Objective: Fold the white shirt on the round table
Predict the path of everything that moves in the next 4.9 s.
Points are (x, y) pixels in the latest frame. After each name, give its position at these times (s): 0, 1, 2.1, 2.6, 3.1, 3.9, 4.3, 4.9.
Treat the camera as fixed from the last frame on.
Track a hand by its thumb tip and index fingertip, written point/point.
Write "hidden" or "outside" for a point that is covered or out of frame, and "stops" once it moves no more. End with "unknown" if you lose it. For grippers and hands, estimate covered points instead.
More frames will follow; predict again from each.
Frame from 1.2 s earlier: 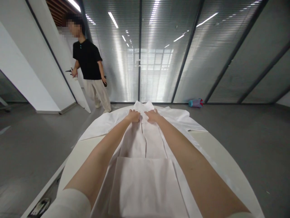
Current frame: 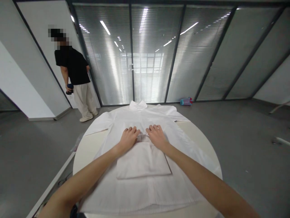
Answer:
small white shirt: (143, 151) (141, 149) (141, 148) (139, 149) (137, 149) (141, 151) stops
right hand: (150, 132)/(148, 131) (145, 135)/(147, 135) (140, 136)/(140, 138) unknown

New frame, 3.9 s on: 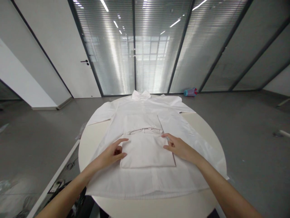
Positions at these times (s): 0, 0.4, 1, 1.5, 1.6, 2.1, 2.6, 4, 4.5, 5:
small white shirt: (146, 143) (146, 142) (147, 143) (147, 143) (147, 144) (144, 134) (145, 141) (142, 122) stops
left hand: (126, 153)/(128, 142) (126, 133)/(129, 129) (126, 132)/(127, 134) (128, 174)/(137, 157) (128, 168)/(137, 157) (126, 139)/(128, 135) (128, 148)/(136, 133) (130, 118)/(125, 111) (138, 112)/(137, 114) (136, 114)/(133, 116)
right hand: (164, 145)/(161, 138) (164, 130)/(162, 126) (159, 132)/(156, 128) (167, 170)/(159, 159) (167, 163)/(159, 157) (162, 146)/(155, 132) (161, 144)/(152, 134) unknown

